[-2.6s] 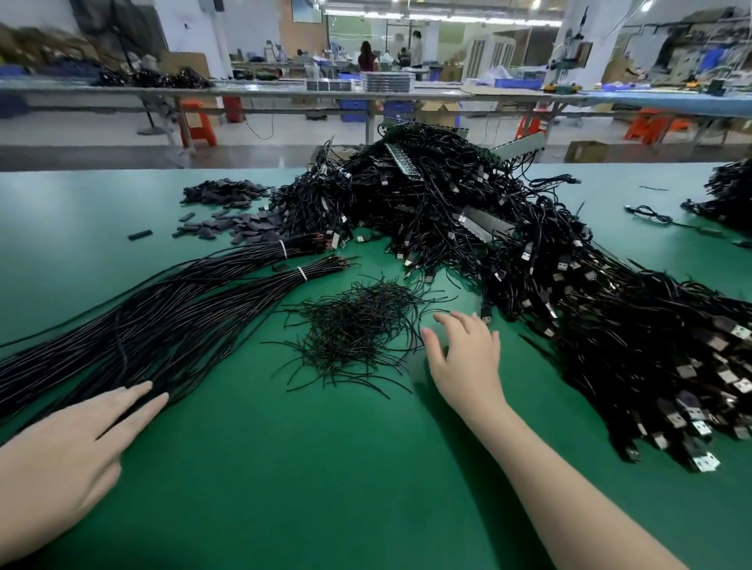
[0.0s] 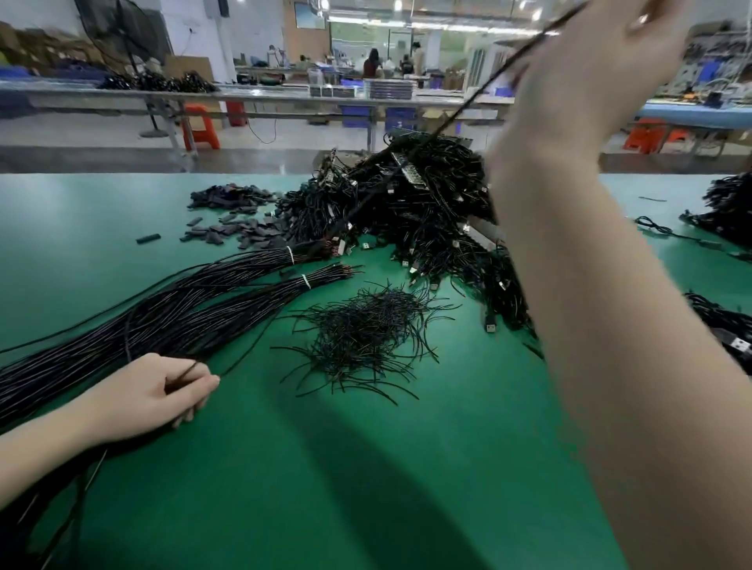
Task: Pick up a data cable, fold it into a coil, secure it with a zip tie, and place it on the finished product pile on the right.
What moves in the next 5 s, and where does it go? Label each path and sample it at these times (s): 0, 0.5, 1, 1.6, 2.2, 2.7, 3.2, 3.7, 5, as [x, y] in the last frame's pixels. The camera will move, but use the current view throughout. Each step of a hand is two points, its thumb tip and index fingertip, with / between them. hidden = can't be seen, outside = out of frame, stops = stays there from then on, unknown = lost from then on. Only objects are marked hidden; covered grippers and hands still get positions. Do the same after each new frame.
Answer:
black USB data cable: [470, 100] [469, 348] [461, 374] [396, 359] [378, 326] [387, 294] [384, 262] [391, 327] [449, 307]
left hand: [219, 375]/[202, 402] [232, 352]/[228, 352] [365, 175]/[390, 189] [384, 214]/[419, 241] [387, 220]/[384, 259] [367, 209]/[419, 220] [387, 223]/[425, 241] [424, 283]/[438, 324] [412, 280]/[403, 294]

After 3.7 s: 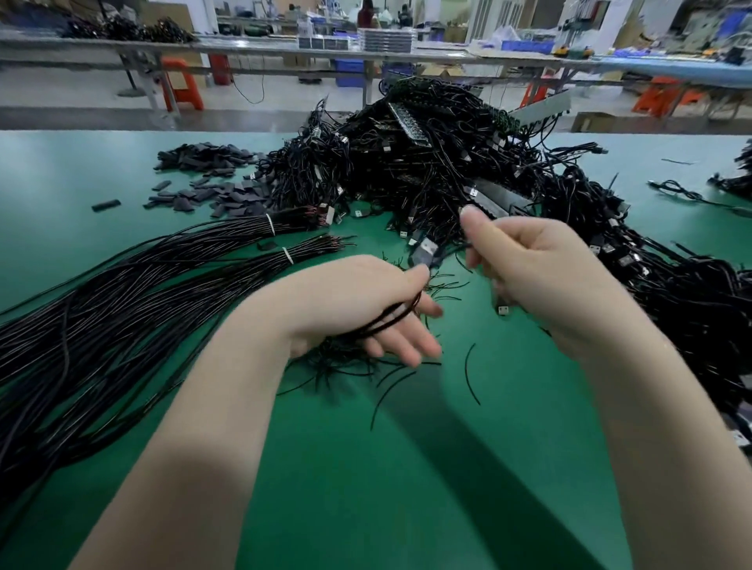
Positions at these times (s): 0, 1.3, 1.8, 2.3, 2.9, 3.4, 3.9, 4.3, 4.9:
black USB data cable: [388, 317] [460, 289] [459, 383] [461, 352] [419, 309] [421, 321] [432, 327] [432, 338] [443, 347]
thin black twist tie: [466, 373] [466, 373] [466, 373] [466, 373] [448, 358] [427, 338] [437, 339] stops
left hand: [430, 259]/[448, 312] [415, 255]/[403, 272] [483, 408]/[481, 377] [447, 342]/[425, 344] [402, 319]/[403, 318] [411, 330]/[410, 320] [428, 335]/[411, 334] [433, 338]/[414, 343] [433, 339]/[431, 332]
right hand: [461, 209]/[473, 272] [456, 301]/[450, 327] [457, 387]/[480, 418] [481, 292]/[469, 364] [461, 356]/[476, 362] [438, 332]/[428, 335] [455, 335]/[446, 340] [457, 333]/[442, 338] [432, 335]/[436, 332]

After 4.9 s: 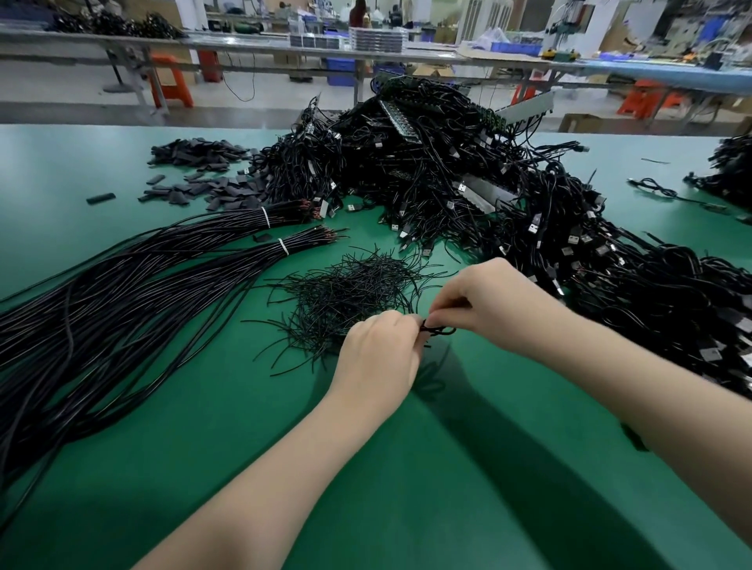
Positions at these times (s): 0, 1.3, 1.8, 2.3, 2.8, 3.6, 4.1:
black USB data cable: [432, 329] [414, 303] [423, 326] [421, 341] [406, 311] [413, 312] [420, 311]
thin black twist tie: [425, 326] [419, 308] [439, 303] [429, 316] [420, 299] [426, 300] [434, 308]
left hand: [422, 321]/[421, 316] [408, 297]/[421, 301] [438, 307]/[451, 319] [440, 320]/[447, 337] [415, 299]/[423, 296] [425, 306]/[426, 298] [430, 312]/[436, 299]
right hand: [422, 316]/[426, 314] [422, 309]/[415, 317] [440, 284]/[443, 301] [423, 298]/[429, 311] [415, 301]/[411, 306] [423, 299]/[416, 312] [430, 313]/[426, 319]

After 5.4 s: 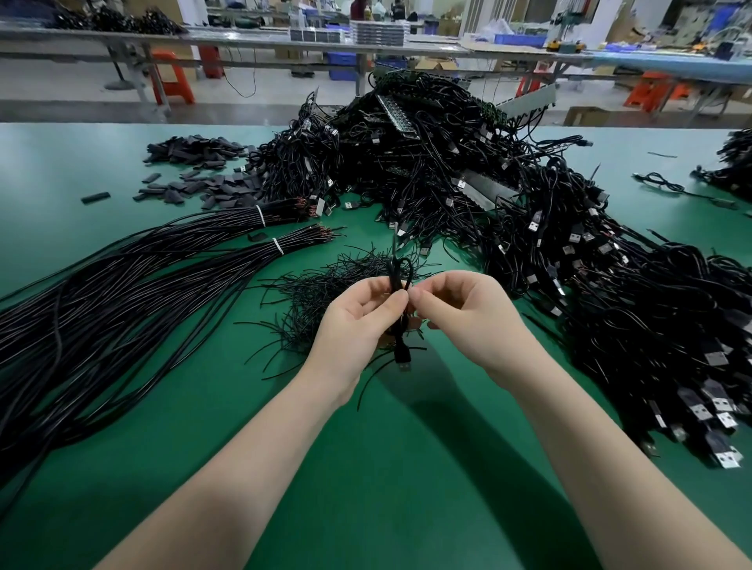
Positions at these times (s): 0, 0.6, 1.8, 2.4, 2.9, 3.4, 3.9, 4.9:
black USB data cable: [399, 308] [396, 312] [401, 308] [400, 320] [402, 326] [400, 318] [384, 324] [409, 315]
thin black twist tie: [407, 295] [416, 303] [413, 294] [410, 303] [413, 317] [409, 305] [400, 305] [404, 302]
left hand: [405, 295]/[408, 289] [419, 298]/[405, 304] [414, 302]/[419, 291] [413, 306]/[425, 295] [414, 322]/[425, 312] [410, 301]/[421, 304] [404, 294]/[405, 307] [423, 307]/[425, 282]
right hand: [410, 291]/[409, 301] [414, 304]/[413, 320] [415, 293]/[408, 301] [412, 302]/[405, 310] [413, 320]/[411, 335] [413, 311]/[408, 319] [409, 304]/[411, 307] [434, 301]/[403, 298]

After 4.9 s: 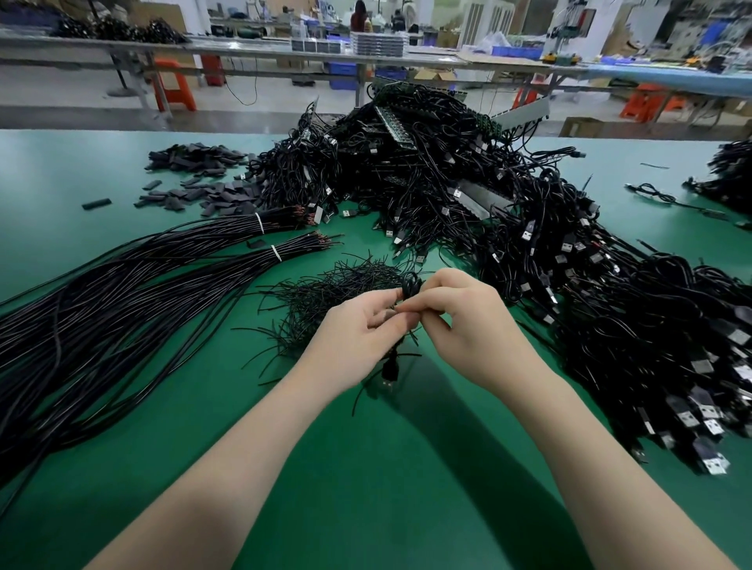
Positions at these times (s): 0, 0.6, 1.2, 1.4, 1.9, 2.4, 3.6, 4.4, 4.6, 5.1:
black USB data cable: [402, 322] [410, 310] [415, 306] [407, 300] [403, 304] [401, 306] [400, 310] [401, 305] [399, 304] [400, 320]
thin black twist tie: [397, 309] [405, 298] [410, 296] [405, 288] [404, 295] [402, 300] stops
left hand: [416, 314]/[418, 290] [388, 294]/[396, 306] [400, 293]/[404, 286] [400, 296]/[402, 279] [395, 302]/[407, 286] [396, 297]/[407, 286] [394, 301]/[403, 285] [395, 297]/[399, 281] [394, 296]/[403, 280] [394, 279]/[420, 301]
right hand: [427, 309]/[396, 306] [420, 292]/[440, 289] [415, 283]/[434, 276] [414, 277]/[421, 297] [409, 288]/[403, 294] [403, 304]/[406, 302] [401, 302]/[402, 312] [414, 282]/[406, 305] [405, 293]/[404, 303] [414, 307]/[404, 300]

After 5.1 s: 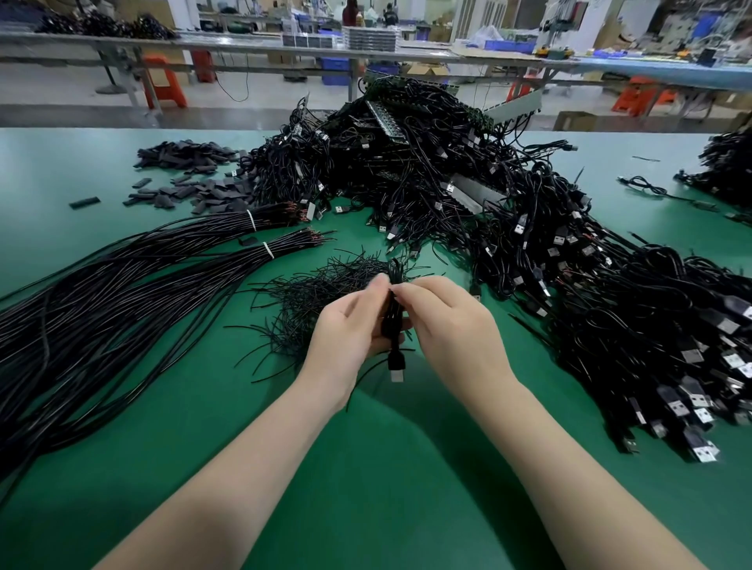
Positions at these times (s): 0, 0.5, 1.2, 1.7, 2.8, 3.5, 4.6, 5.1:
thin black twist tie: [391, 294] [393, 296] [392, 293] [396, 293] [393, 296] [399, 296] [395, 300] [405, 309]
left hand: [387, 274]/[413, 295] [393, 295]/[406, 289] [386, 285]/[406, 296] [393, 294]/[415, 304] [390, 293]/[412, 300] [403, 310]/[418, 297] [393, 295]/[411, 315] [405, 312]/[402, 313]
right hand: [407, 302]/[397, 295] [401, 292]/[399, 271] [392, 290]/[394, 304] [398, 286]/[391, 296] [393, 292]/[384, 296] [399, 294]/[388, 304] [399, 297]/[388, 307] [416, 296]/[396, 300]

